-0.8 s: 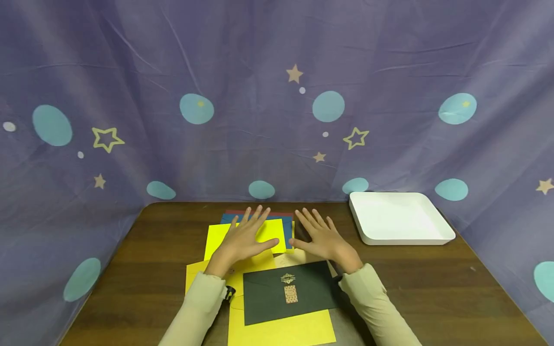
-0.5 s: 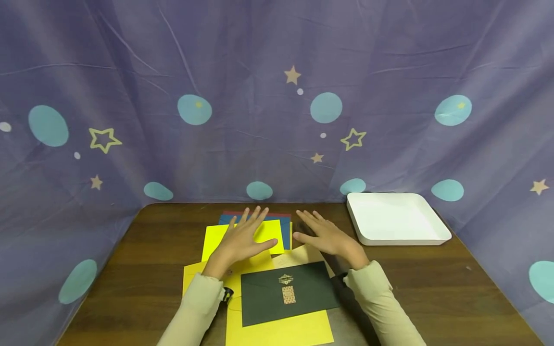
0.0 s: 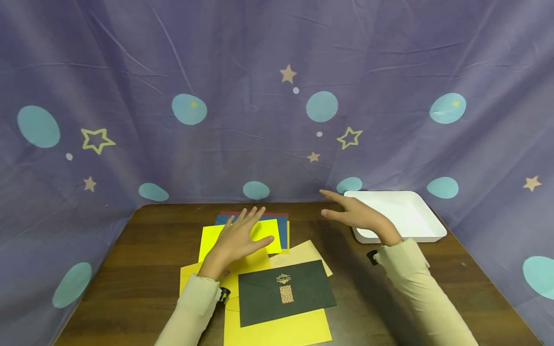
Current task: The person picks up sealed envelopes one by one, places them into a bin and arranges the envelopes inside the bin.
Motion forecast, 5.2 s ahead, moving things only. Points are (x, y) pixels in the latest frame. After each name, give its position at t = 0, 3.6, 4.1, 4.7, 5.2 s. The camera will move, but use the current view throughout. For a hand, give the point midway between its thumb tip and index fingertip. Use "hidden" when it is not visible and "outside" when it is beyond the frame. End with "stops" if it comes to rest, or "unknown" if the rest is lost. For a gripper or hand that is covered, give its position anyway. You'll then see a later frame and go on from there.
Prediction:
white rectangular plastic bin: (395, 216) (386, 225) (382, 233) (377, 244) (377, 244)
left hand: (263, 222) (264, 265) (264, 267) (266, 271) (264, 274)
right hand: (315, 201) (427, 228) unknown

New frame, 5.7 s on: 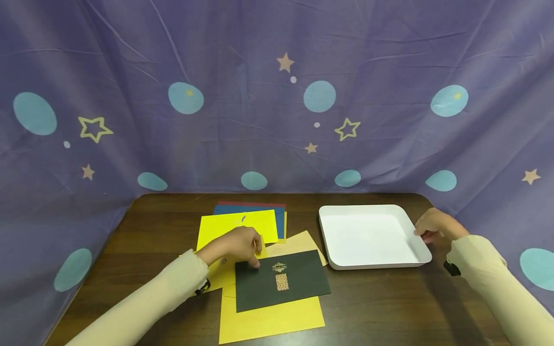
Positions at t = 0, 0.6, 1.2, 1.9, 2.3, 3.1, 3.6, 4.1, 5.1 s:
left hand: (254, 260) (250, 266) (246, 268) stops

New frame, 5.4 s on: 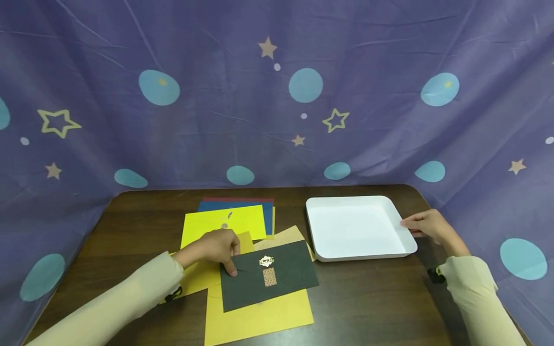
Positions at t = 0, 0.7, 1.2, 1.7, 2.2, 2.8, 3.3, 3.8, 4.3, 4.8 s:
black envelope with gold emblem: (269, 275) (261, 265) (257, 243) (262, 221) (273, 210) (281, 216) (286, 219) (291, 224) (294, 225) (300, 230)
left hand: (229, 267) (224, 249) (217, 229) (221, 205) (232, 194) (242, 196) (244, 201) (250, 205) (253, 206) (265, 207)

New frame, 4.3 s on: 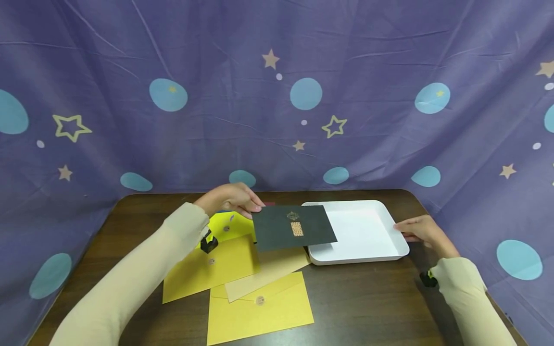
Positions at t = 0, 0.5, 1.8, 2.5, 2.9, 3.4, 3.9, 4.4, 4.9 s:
black envelope with gold emblem: (294, 227) (300, 231) (316, 235) (325, 238) (334, 235) (342, 230) (346, 230) (352, 233) (354, 234)
left hand: (255, 208) (266, 209) (282, 216) (287, 218) (296, 216) (305, 213) (309, 213) (313, 215) (315, 216)

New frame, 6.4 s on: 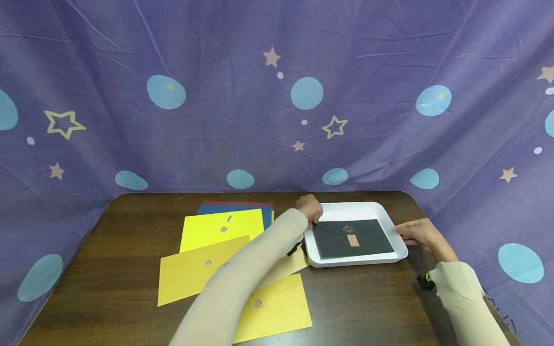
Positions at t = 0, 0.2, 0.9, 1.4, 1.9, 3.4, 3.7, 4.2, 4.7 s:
left hand: (307, 220) (306, 219) (306, 217) (308, 213) (304, 209) (225, 229) (207, 235) (203, 248) (201, 252)

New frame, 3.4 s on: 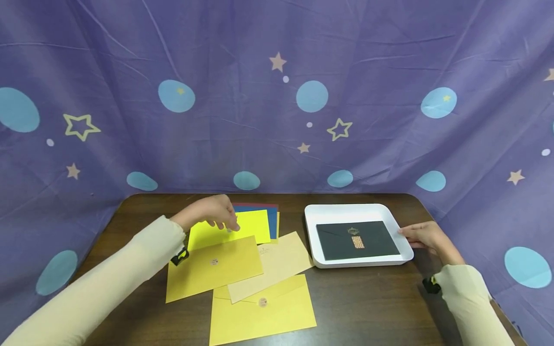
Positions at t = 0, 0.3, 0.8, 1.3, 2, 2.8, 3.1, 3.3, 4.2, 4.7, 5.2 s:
left hand: (232, 228) (214, 235) (210, 247) stops

